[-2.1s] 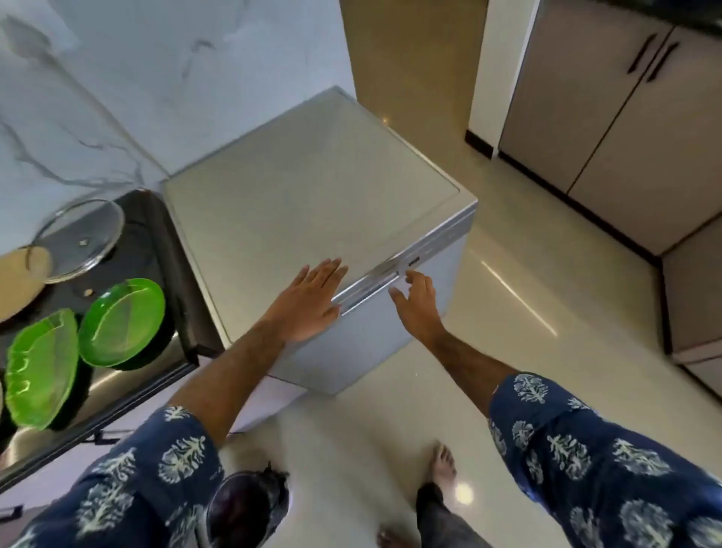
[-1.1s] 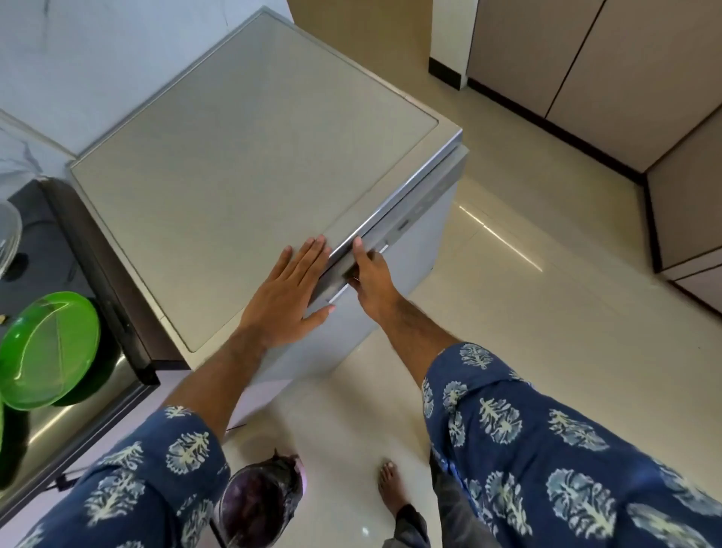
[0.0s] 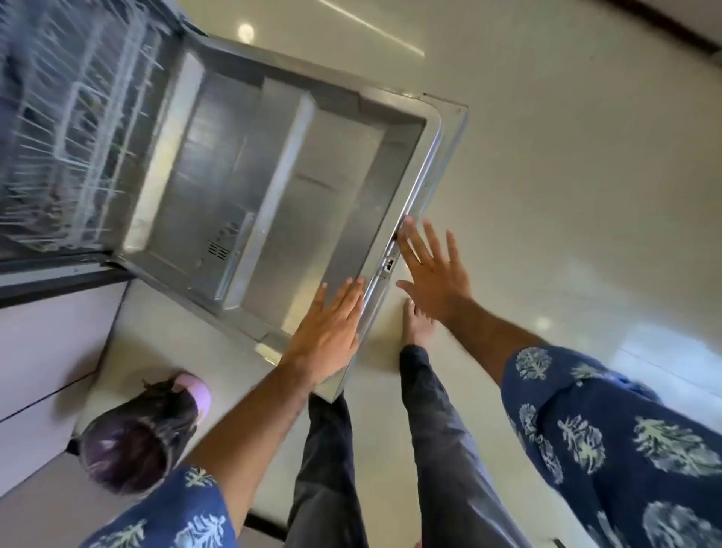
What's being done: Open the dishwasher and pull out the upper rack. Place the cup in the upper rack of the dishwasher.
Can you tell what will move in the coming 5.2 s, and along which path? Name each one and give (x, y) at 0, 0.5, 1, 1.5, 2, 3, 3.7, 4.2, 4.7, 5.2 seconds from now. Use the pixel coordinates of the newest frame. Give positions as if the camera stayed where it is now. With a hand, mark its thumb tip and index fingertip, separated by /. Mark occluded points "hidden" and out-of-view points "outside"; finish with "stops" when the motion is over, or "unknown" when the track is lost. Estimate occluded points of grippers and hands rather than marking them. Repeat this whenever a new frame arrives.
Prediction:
upper wire dishwasher rack: (62, 119) (62, 119) (62, 119) (62, 119) outside (124, 127) (159, 146) (128, 124) stops
left hand: (358, 331)/(361, 287) (371, 311)/(379, 279) (353, 291)/(351, 246) outside unknown
right hand: (395, 281)/(404, 229) (405, 271)/(403, 234) (379, 270)/(371, 231) outside outside (174, 266)/(174, 230) (250, 281)/(248, 251) (68, 287)/outside unknown

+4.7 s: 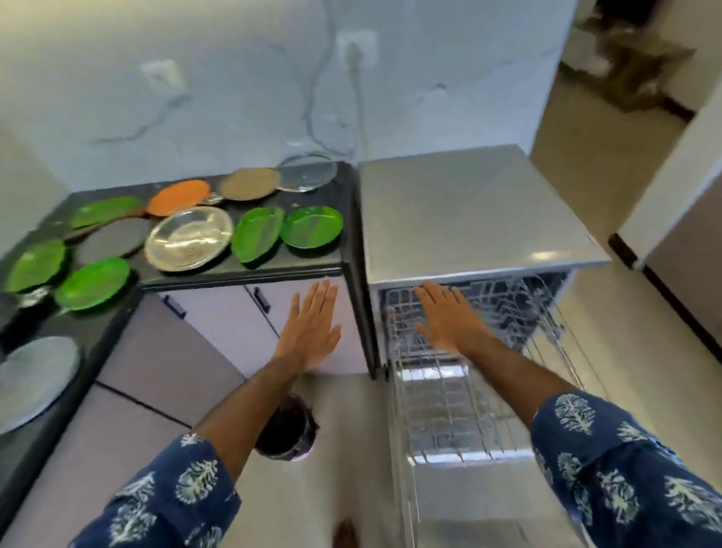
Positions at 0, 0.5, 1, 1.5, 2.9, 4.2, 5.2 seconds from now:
cream patterned teacup: hidden hidden hidden outside outside outside (385, 355)
white teacup with lettering: hidden hidden hidden outside outside outside (430, 410)
left hand: (335, 327)/(330, 288) (255, 288)/(249, 258) (204, 263)/(198, 239) (63, 311)/(40, 291) outside outside (391, 360)/(391, 346)
right hand: (415, 323)/(418, 283) (315, 277)/(311, 246) (247, 250)/(246, 228) (116, 276)/(100, 258) outside outside (437, 399)/(440, 402)

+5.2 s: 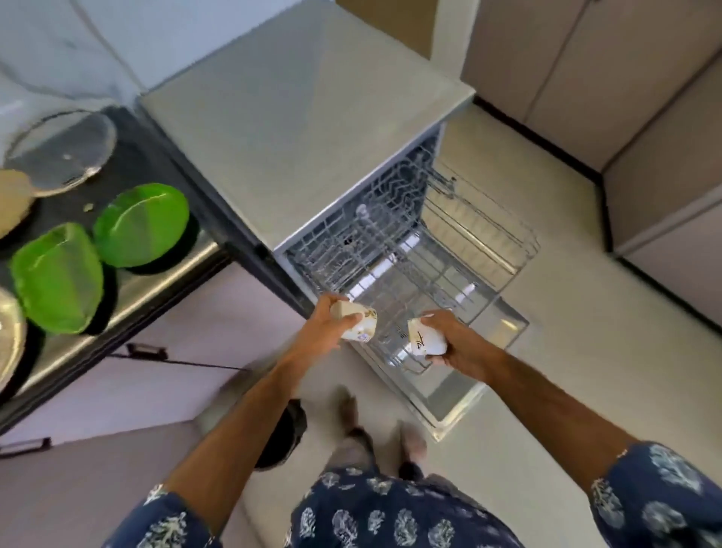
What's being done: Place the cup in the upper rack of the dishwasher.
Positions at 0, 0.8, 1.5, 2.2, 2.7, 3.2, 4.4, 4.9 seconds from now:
cream patterned teacup: (358, 322) (390, 301) (386, 312) (384, 320) stops
white teacup with lettering: (426, 337) (400, 327) (399, 331) (402, 333) (399, 333) hidden hidden hidden
left hand: (358, 317)/(347, 303) (392, 316)/(391, 293) (387, 328)/(388, 300) (383, 328)/(391, 313) (380, 323)/(391, 311) (353, 322)/(347, 290) outside outside
right hand: (421, 320)/(421, 319) (398, 344)/(404, 317) (401, 345)/(401, 321) (402, 344)/(409, 323) (401, 345)/(405, 322) (378, 322)/(379, 286) outside outside

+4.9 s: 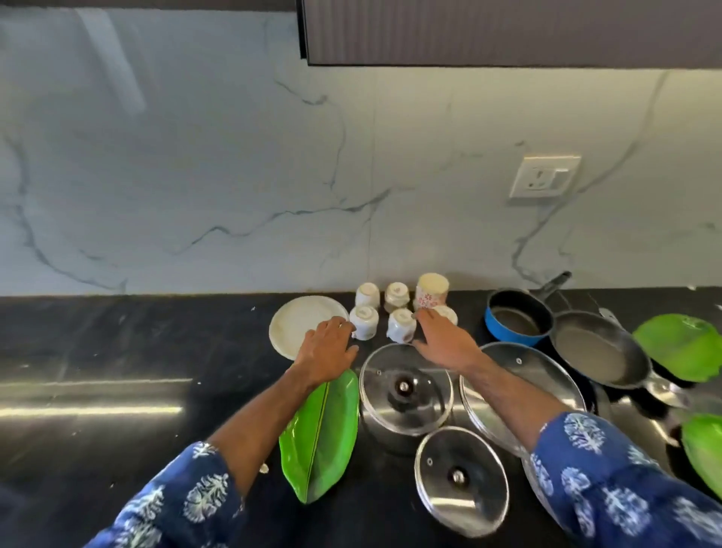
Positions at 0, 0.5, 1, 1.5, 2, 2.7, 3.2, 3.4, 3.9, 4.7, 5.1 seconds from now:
white teacup with leafy print: (363, 322) (364, 319) (369, 322) (402, 329) outside hidden hidden hidden hidden hidden outside
white teacup with pink flower: (400, 325) (397, 324) (459, 337) (477, 388) outside hidden hidden hidden outside outside outside
left hand: (356, 347)/(352, 332) (351, 325)/(347, 308) (368, 331)/(375, 308) (408, 317)/(407, 319) outside unknown
right hand: (415, 341)/(415, 317) (393, 332)/(388, 305) (469, 332)/(452, 334) (494, 384)/(475, 372) outside unknown

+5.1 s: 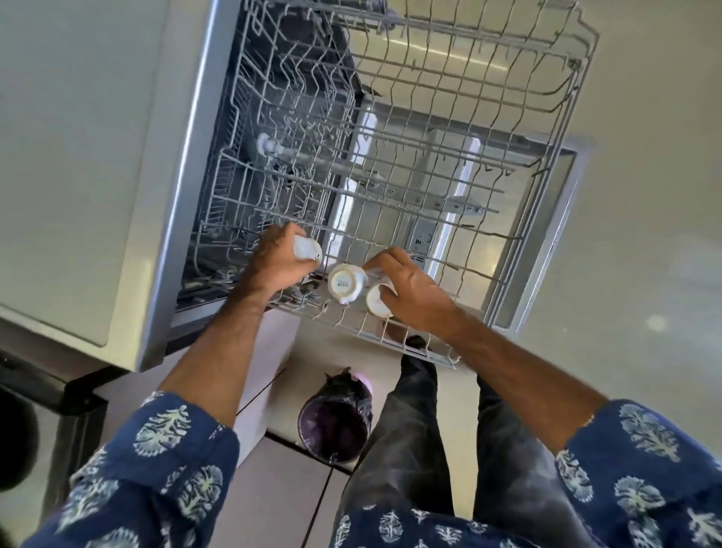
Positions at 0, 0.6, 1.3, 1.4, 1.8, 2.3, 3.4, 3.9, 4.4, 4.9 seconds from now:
white teacup with leafy print: (305, 250) (316, 267) (308, 276) stops
left hand: (312, 267)/(303, 237) (320, 296)/(314, 256) (334, 339)/(294, 296) (346, 385)/(291, 347) outside outside outside outside outside outside
right hand: (387, 286)/(371, 265) (383, 289)/(367, 270) (384, 316)/(364, 277) (380, 348)/(348, 302) outside outside outside outside outside outside

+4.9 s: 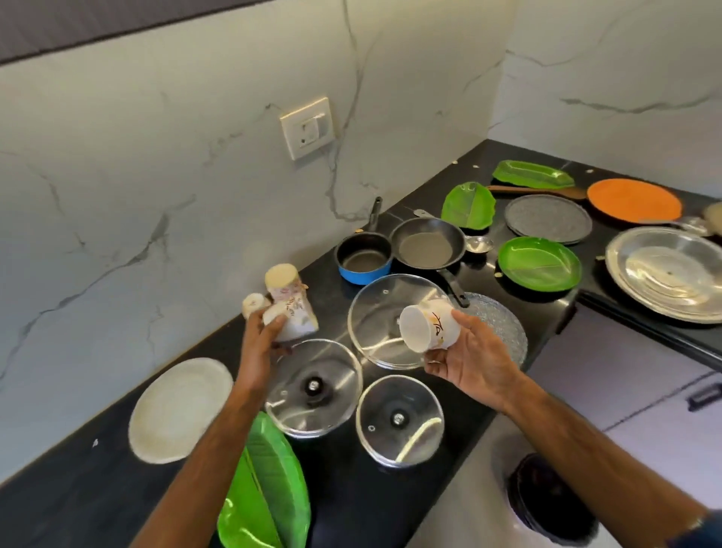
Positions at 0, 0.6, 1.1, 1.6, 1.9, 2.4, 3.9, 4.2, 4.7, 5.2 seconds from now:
white teacup with dark and gold lettering: (429, 325) outside outside outside outside outside stops
white teacup with multicoloured flowers: (291, 319) outside outside outside outside outside outside outside outside outside
left hand: (283, 319)/(279, 309) outside outside outside outside outside outside outside outside outside
right hand: (449, 314)/(419, 315) outside outside outside outside outside outside outside outside outside

